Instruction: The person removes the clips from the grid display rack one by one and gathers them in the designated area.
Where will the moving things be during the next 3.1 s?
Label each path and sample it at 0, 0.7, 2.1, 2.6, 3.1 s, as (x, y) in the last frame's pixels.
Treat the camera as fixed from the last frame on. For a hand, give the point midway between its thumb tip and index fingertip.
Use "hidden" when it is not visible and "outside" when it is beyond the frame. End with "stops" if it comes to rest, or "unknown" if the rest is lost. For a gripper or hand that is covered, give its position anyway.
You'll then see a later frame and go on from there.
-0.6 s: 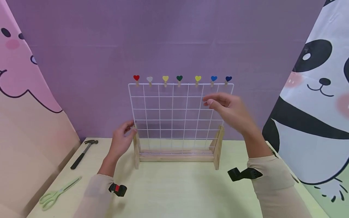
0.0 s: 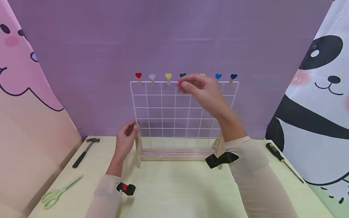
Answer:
red heart clip: (139, 77) (139, 77) (138, 77) (139, 77) (142, 70)
right hand: (187, 85) (158, 67) (147, 76) (148, 75) (151, 69)

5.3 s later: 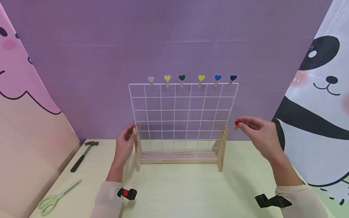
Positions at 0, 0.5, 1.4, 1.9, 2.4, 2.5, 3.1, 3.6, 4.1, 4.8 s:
red heart clip: (237, 124) (239, 145) (235, 161) (233, 163) stops
right hand: (242, 122) (244, 142) (239, 157) (237, 160) (236, 160) (236, 160) (235, 160) (236, 160) (238, 157) (240, 134)

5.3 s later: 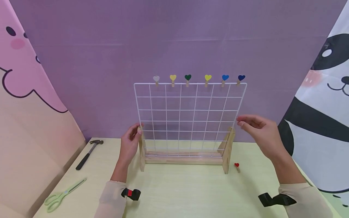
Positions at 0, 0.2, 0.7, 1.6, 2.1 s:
right hand: (243, 121) (239, 115) (231, 102) (209, 81) (195, 73)

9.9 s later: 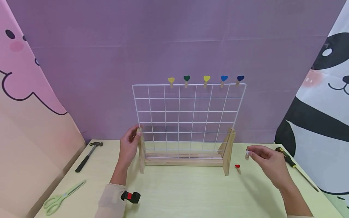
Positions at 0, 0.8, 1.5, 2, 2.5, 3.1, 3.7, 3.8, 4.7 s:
white heart clip: (248, 154) (249, 165) (246, 167) stops
right hand: (252, 149) (251, 160) (249, 163) (249, 163) (250, 162) (258, 141) (260, 100) (257, 96) (228, 74)

